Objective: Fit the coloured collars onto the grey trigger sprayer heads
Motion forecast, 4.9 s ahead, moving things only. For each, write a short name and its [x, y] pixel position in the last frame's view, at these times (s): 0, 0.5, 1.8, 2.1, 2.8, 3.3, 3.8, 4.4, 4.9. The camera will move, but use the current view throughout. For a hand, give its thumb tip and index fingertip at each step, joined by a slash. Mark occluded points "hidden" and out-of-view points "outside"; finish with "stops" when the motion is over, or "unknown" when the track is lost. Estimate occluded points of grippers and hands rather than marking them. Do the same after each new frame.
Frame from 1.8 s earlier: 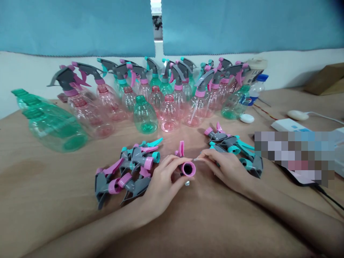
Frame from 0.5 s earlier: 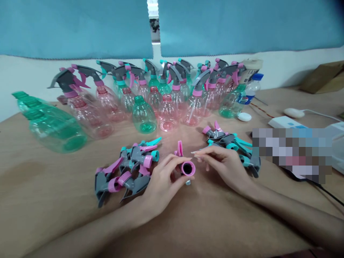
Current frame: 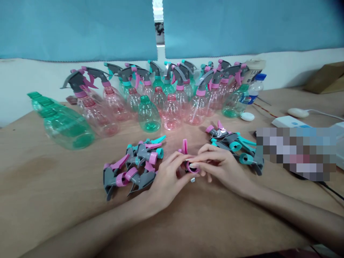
left hand: [196, 173]/[196, 164] [197, 174]/[197, 164] [193, 172]/[198, 157] [195, 172]/[196, 157] [193, 171]/[197, 160] [190, 170]/[197, 159] stops
right hand: [194, 166]/[188, 164] [203, 162]/[200, 162] [197, 166]/[194, 167] [199, 169]/[198, 169] [198, 179]/[198, 173] [195, 184]/[194, 172] [194, 180]/[193, 171] [193, 185]/[189, 167] [193, 178]/[193, 162]

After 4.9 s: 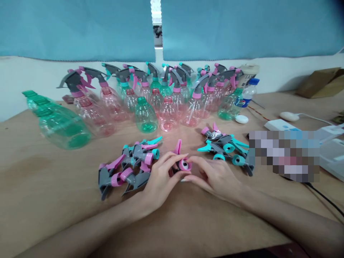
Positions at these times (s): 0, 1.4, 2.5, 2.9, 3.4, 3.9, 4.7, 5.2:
grey sprayer head with pink collar: [182, 162] [108, 166] [114, 160] stops
grey sprayer head with teal collar: [217, 152] [217, 152] [217, 152] [220, 155] [209, 158] [184, 157] stops
white ring gasket: [185, 165] [106, 169] hidden hidden hidden hidden hidden hidden
white ring gasket: hidden hidden hidden [220, 161] [209, 162] [188, 159] stops
left hand: [186, 169]/[189, 159] [106, 173]/[115, 160] [178, 166]/[183, 161] [208, 163]/[214, 157] [202, 161]/[206, 159] [192, 166]/[193, 155] [184, 163]/[191, 151] [186, 165]/[193, 153]
right hand: [187, 178]/[187, 163] [185, 165]/[188, 162] [212, 163]/[210, 146] [226, 164]/[216, 156] [213, 167]/[207, 160] [192, 169]/[181, 156] [192, 176]/[188, 157] [191, 175]/[187, 158]

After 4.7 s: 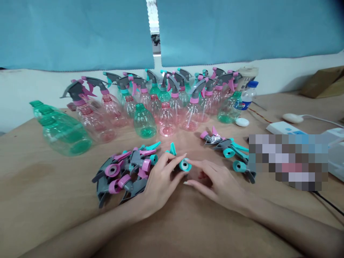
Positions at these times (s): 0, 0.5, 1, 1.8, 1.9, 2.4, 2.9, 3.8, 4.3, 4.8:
grey sprayer head with teal collar: [182, 163] [183, 164] [187, 167] [191, 170] [191, 170] [190, 169] [187, 165] [187, 165] [190, 168] [190, 169]
white ring gasket: [185, 166] [186, 166] [190, 169] [194, 175] [194, 175] [199, 174] [198, 157] [198, 169] [193, 173] [193, 174]
left hand: [182, 170]/[188, 157] [184, 172]/[191, 160] [183, 174]/[195, 161] [189, 180]/[194, 175] [189, 181]/[194, 176] [191, 178]/[196, 170] [189, 174]/[193, 165] [189, 174]/[193, 164] [191, 178]/[195, 171] [190, 178]/[195, 168]
right hand: [189, 184]/[186, 164] [188, 183]/[185, 165] [191, 180]/[191, 167] [190, 183]/[195, 176] [190, 184]/[197, 179] [192, 179]/[197, 180] [203, 160]/[198, 156] [196, 171]/[202, 178] [192, 177]/[205, 180] [197, 179]/[195, 174]

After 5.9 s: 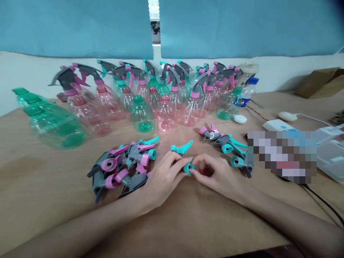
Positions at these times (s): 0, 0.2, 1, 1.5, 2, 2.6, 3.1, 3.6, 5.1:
grey sprayer head with teal collar: [186, 164] [187, 164] [187, 162] [187, 162] [185, 160] [185, 165] [124, 157] [125, 155] [131, 145]
grey sprayer head with pink collar: [211, 134] [211, 134] [211, 134] [211, 134] [211, 134] [211, 134] [211, 134] [211, 134] [197, 135]
white ring gasket: [191, 167] [192, 169] [190, 165] [190, 165] [189, 164] [189, 168] [126, 159] [128, 156] [131, 145]
left hand: [188, 170]/[193, 162] [189, 172]/[194, 162] [187, 170]/[193, 160] [187, 172]/[194, 161] [185, 168]/[194, 156] [188, 175]/[193, 161] [127, 170]/[123, 151] [126, 167]/[127, 152] [198, 142]/[195, 132]
right hand: [194, 171]/[195, 168] [194, 170]/[201, 171] [192, 178]/[191, 170] [192, 179]/[189, 170] [193, 175]/[191, 172] [200, 170]/[195, 165] [199, 162]/[198, 160] [195, 163]/[198, 168] [204, 147]/[208, 134]

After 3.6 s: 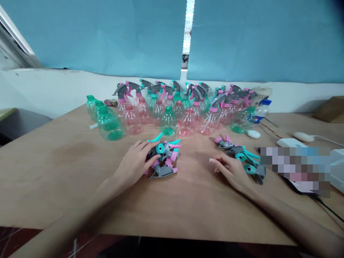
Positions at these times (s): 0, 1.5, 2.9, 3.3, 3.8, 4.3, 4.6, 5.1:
grey sprayer head with teal collar: [158, 147] [162, 140] stops
grey sprayer head with pink collar: [225, 143] [212, 142] [209, 155] [205, 154] [206, 157] [206, 158] [206, 158] [210, 162]
white ring gasket: [160, 148] [163, 140] stops
left hand: [160, 155]/[160, 145] [214, 147]/[211, 139] [219, 164]/[218, 156] [214, 161]/[212, 154] [212, 162]/[213, 155] [214, 164]/[213, 158] [213, 164]/[212, 158] [215, 167]/[217, 163]
right hand: [213, 161]/[214, 166] [219, 152]/[223, 141] [222, 152]/[223, 148] [224, 149]/[228, 142] [218, 161]/[214, 159] [214, 163]/[211, 157] [211, 165]/[209, 157] [214, 168]/[215, 164]

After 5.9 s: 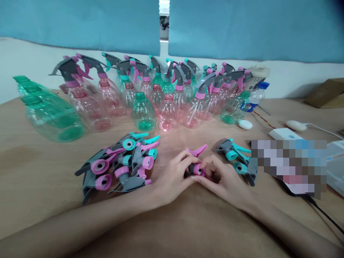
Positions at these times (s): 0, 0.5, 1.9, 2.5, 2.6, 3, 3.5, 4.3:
white ring gasket: [200, 170] [202, 171] [214, 153] [210, 167] [207, 167] [203, 165] [202, 167] [200, 169]
right hand: [197, 178]/[200, 172] [196, 179]/[202, 178] [210, 158]/[214, 152] [209, 162]/[217, 181] [208, 162]/[215, 180] [204, 166]/[212, 178] [199, 169]/[206, 180] [203, 164]/[208, 175]

